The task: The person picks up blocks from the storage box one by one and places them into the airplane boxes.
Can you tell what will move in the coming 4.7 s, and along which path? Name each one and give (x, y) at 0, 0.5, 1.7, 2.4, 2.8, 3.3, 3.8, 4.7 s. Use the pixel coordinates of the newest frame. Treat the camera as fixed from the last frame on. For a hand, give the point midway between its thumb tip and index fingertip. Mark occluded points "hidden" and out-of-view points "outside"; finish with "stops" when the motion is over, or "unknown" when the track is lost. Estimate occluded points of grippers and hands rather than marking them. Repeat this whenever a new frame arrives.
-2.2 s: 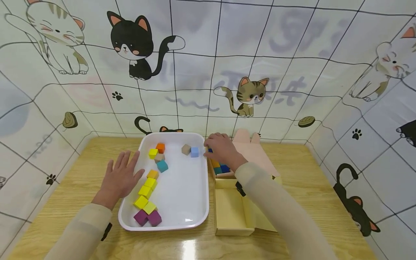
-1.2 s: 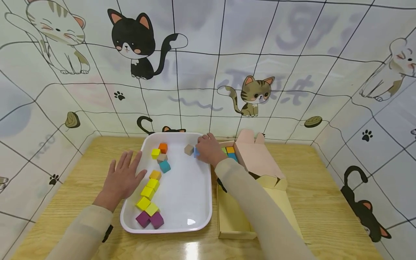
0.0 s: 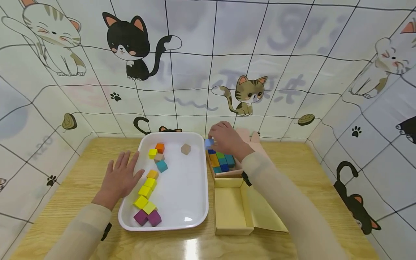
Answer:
light blue cube: (209, 144) (230, 156) (231, 166) hidden hidden hidden hidden hidden
pink cardboard box: (235, 161) (235, 161) (235, 161) (235, 160) (235, 160) (243, 158) (255, 156) (277, 155)
right hand: (213, 144) (234, 156) (234, 166) (226, 160) (227, 162) (236, 161) (247, 157) (269, 153)

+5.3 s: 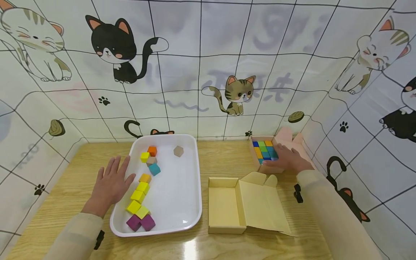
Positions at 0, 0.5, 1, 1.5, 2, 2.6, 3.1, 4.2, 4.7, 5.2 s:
yellow cardboard box: (237, 204) (237, 204) (237, 204) (237, 204) (232, 201) (223, 199) (216, 187) (213, 182) stops
white plastic tray: (160, 183) (160, 183) (160, 183) (160, 183) (160, 183) (148, 186) (143, 185) stops
plain wooden cube: (178, 151) (178, 151) (178, 151) (178, 151) (178, 151) (178, 151) (178, 151) (178, 151) (178, 151) (168, 153)
right hand: (271, 153) (265, 149) (237, 191) (241, 206) (235, 202) (225, 200) (218, 188) (212, 179) unknown

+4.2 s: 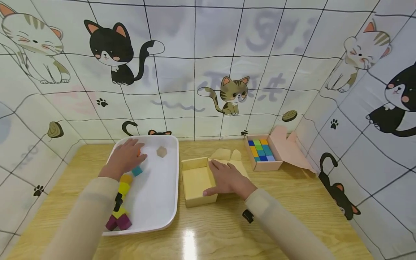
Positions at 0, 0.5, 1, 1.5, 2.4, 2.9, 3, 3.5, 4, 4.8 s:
plain wooden cube: (162, 152) (162, 152) (164, 148) (166, 150) (166, 148) (186, 156) (189, 158) (191, 164) hidden hidden
left hand: (146, 150) (156, 152) (164, 153) (165, 154) (167, 150) (189, 157) (191, 159) (193, 166) stops

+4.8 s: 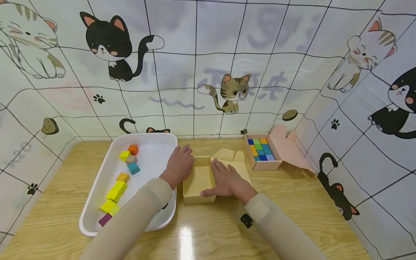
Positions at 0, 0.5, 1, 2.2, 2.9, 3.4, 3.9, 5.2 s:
teal cube: (133, 168) (133, 168) (133, 168) (136, 168) (150, 155) (179, 152) (194, 162) (198, 169)
left hand: (191, 166) (175, 153) (139, 158) (133, 168) (149, 155) (179, 153) (195, 163) (199, 166)

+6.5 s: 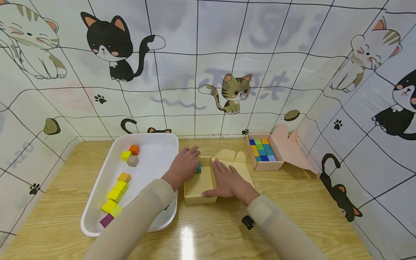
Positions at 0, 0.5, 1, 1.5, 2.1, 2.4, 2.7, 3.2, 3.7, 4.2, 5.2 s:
plain wooden cube: (133, 161) (133, 161) (133, 161) (134, 161) (134, 161) (134, 160) (136, 158) (153, 153) (179, 154) (199, 159) (207, 164)
left hand: (196, 167) (176, 150) (140, 153) (136, 159) (132, 159) (131, 159) (138, 159) (152, 155) (179, 155) (200, 160) (207, 165)

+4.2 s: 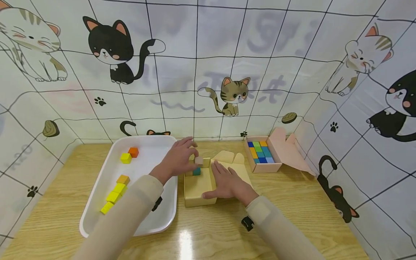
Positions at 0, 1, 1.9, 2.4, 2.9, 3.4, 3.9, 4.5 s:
plain wooden cube: (198, 161) (206, 165) (205, 170) stops
left hand: (199, 162) (206, 166) (206, 167) (205, 168) (201, 166) (171, 148) (139, 159) (123, 176)

